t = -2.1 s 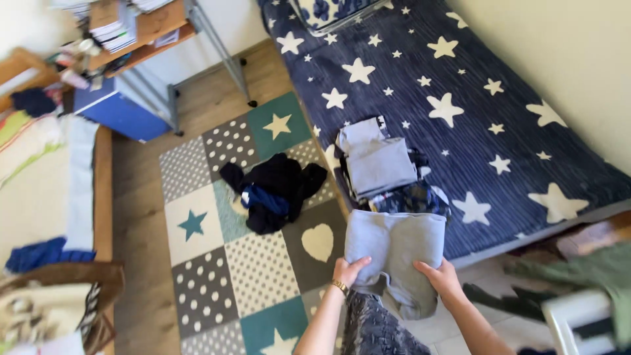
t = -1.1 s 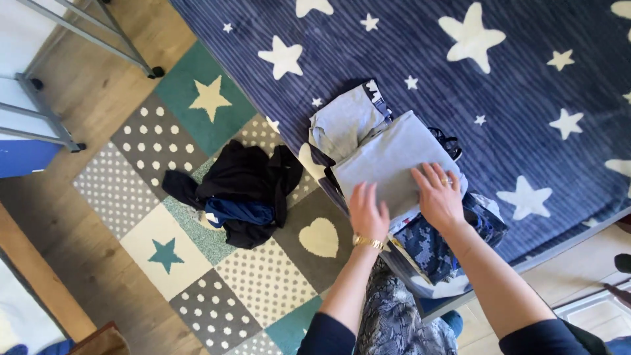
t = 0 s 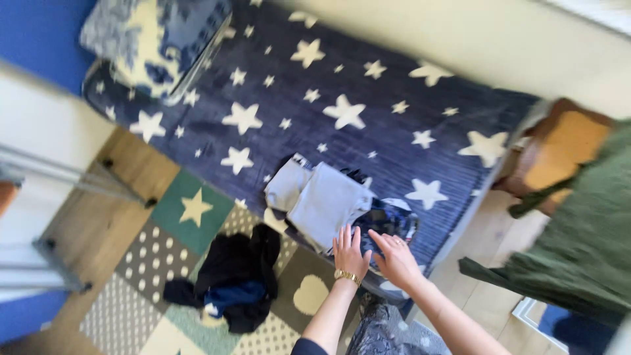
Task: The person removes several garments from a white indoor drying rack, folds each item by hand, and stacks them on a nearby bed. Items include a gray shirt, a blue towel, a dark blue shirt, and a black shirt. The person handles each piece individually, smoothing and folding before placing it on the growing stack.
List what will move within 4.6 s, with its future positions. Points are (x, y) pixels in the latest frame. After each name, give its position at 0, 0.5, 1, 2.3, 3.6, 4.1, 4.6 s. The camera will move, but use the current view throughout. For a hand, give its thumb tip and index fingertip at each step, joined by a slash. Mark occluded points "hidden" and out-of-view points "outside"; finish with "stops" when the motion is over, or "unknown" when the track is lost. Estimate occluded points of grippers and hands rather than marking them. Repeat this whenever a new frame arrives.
left hand: (370, 253)/(358, 227) (440, 263)/(437, 237) outside outside outside outside outside
right hand: (374, 258)/(369, 231) (462, 325)/(471, 294) outside outside outside outside outside

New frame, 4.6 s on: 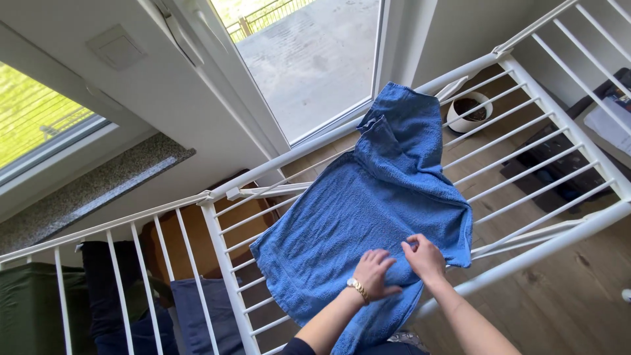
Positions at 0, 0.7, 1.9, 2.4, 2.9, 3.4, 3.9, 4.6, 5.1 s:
blue towel: (365, 212) (371, 202) (439, 182) (436, 188) (443, 185) (422, 179) (373, 187) (371, 182) (347, 206)
left hand: (400, 293)/(396, 261) (420, 191)/(402, 196) (447, 270)/(432, 250) (450, 263)/(439, 246) (389, 242)/(391, 232) (296, 258)/(301, 251) (266, 218)/(270, 218) (313, 257)/(316, 254) (347, 224)/(347, 222)
right hand: (403, 244)/(407, 243) (449, 199)/(449, 199) (461, 264)/(459, 256) (460, 258)/(453, 252) (455, 210)/(452, 207) (429, 171)/(428, 167) (377, 151)/(380, 146) (394, 212)/(383, 205) (415, 221)/(415, 219)

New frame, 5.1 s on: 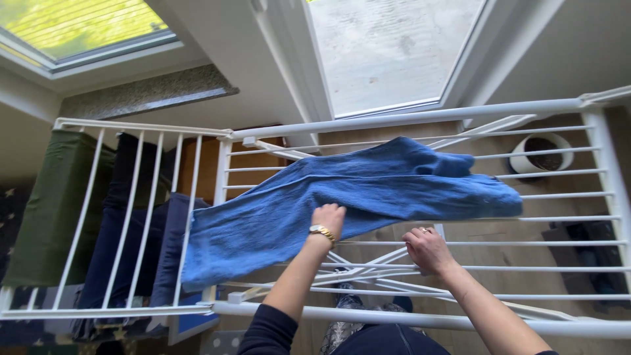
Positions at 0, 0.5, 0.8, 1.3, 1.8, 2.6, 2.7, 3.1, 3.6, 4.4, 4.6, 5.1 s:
blue towel: (345, 202) (351, 198) (362, 197) (373, 212) (388, 216) (397, 222) (399, 224) (404, 221) (397, 217) (377, 228) (365, 235) (334, 230)
left hand: (340, 218)/(342, 216) (441, 192)/(446, 176) (457, 187)/(466, 169) (483, 227)/(478, 212) (439, 191)/(437, 185) (400, 204)/(395, 187) (393, 207)/(385, 192) (354, 212)/(351, 203) (360, 228)/(357, 211) (274, 263)/(252, 268) (252, 266)/(233, 283) (218, 265)/(197, 260)
right hand: (407, 244)/(407, 242) (501, 218)/(524, 212) (513, 210)/(512, 206) (522, 246)/(536, 236) (554, 213)/(562, 216) (484, 207)/(488, 200) (439, 210)/(436, 200) (411, 190)/(410, 185) (377, 241)/(373, 226) (323, 284)/(313, 274) (299, 287)/(288, 274) (288, 275)/(284, 266)

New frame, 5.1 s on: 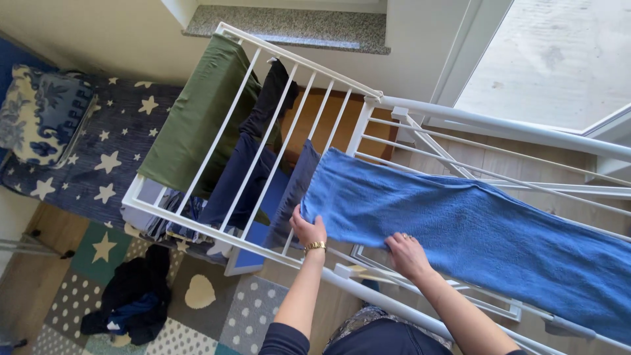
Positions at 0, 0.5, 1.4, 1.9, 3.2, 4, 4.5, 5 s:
blue towel: (468, 229) (473, 224) (505, 226) outside (611, 238) (547, 222) (540, 219) (536, 220)
left hand: (319, 219)/(300, 207) (371, 209)/(358, 183) (390, 198)/(379, 203) outside (504, 251)/(522, 232) (484, 230)/(499, 209) (472, 213)/(462, 178) (462, 189)/(454, 160)
right hand: (390, 255)/(388, 245) (390, 256)/(392, 229) (407, 238)/(410, 233) outside outside (502, 227)/(509, 209) (597, 210)/(628, 203) (552, 193)/(578, 174)

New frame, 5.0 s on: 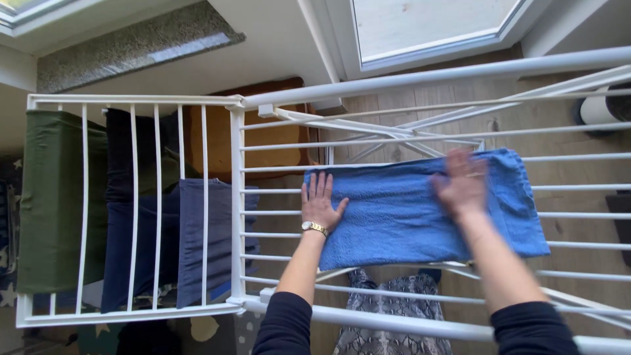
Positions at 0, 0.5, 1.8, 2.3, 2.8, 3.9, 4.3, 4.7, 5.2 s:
blue towel: (422, 212) (412, 212) (483, 213) (466, 211) (369, 232) (379, 230) (385, 230) (363, 242) (238, 323)
left hand: (348, 201)/(331, 175) (329, 227)/(304, 216) (432, 182)/(428, 171) (422, 189)/(414, 186) (325, 245)/(315, 236) (346, 219)/(318, 196) (352, 230)/(333, 228) (331, 245)/(316, 238) outside/(200, 353)
right hand: (432, 177)/(448, 152) (372, 245)/(380, 219) (498, 248)/(502, 256) (500, 230)/(507, 228) (400, 226)/(419, 217) (423, 223)/(441, 206) (414, 230)/(436, 230) (392, 238)/(401, 226) (261, 293)/(263, 277)

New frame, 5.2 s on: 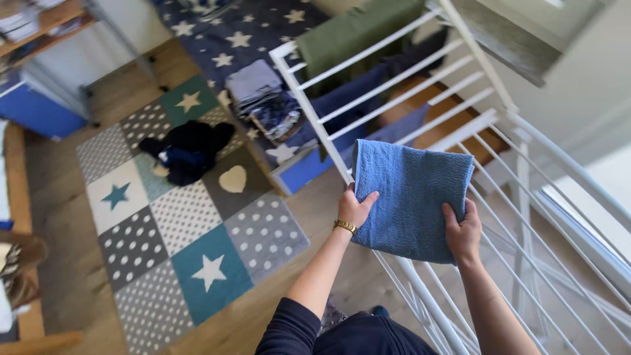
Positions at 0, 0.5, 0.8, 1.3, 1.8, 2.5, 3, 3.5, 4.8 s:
blue towel: (410, 201) (277, 187) (242, 180) (241, 157) (244, 132) (265, 117) (268, 106) (270, 88) (275, 89)
left hand: (377, 191)/(363, 186) (245, 188)/(236, 190) (214, 181)/(206, 185) (217, 158)/(211, 164) (224, 126)/(219, 134) (252, 120)/(250, 124) (251, 111)/(250, 117) (249, 78)/(248, 81) (266, 103)/(253, 91)
right hand: (447, 205)/(456, 200) (300, 178)/(308, 169) (259, 166)/(268, 158) (253, 140)/(262, 135) (257, 116)/(266, 113) (281, 108)/(287, 107) (287, 93)/(293, 93) (286, 86)/(289, 85) (270, 91)/(270, 84)

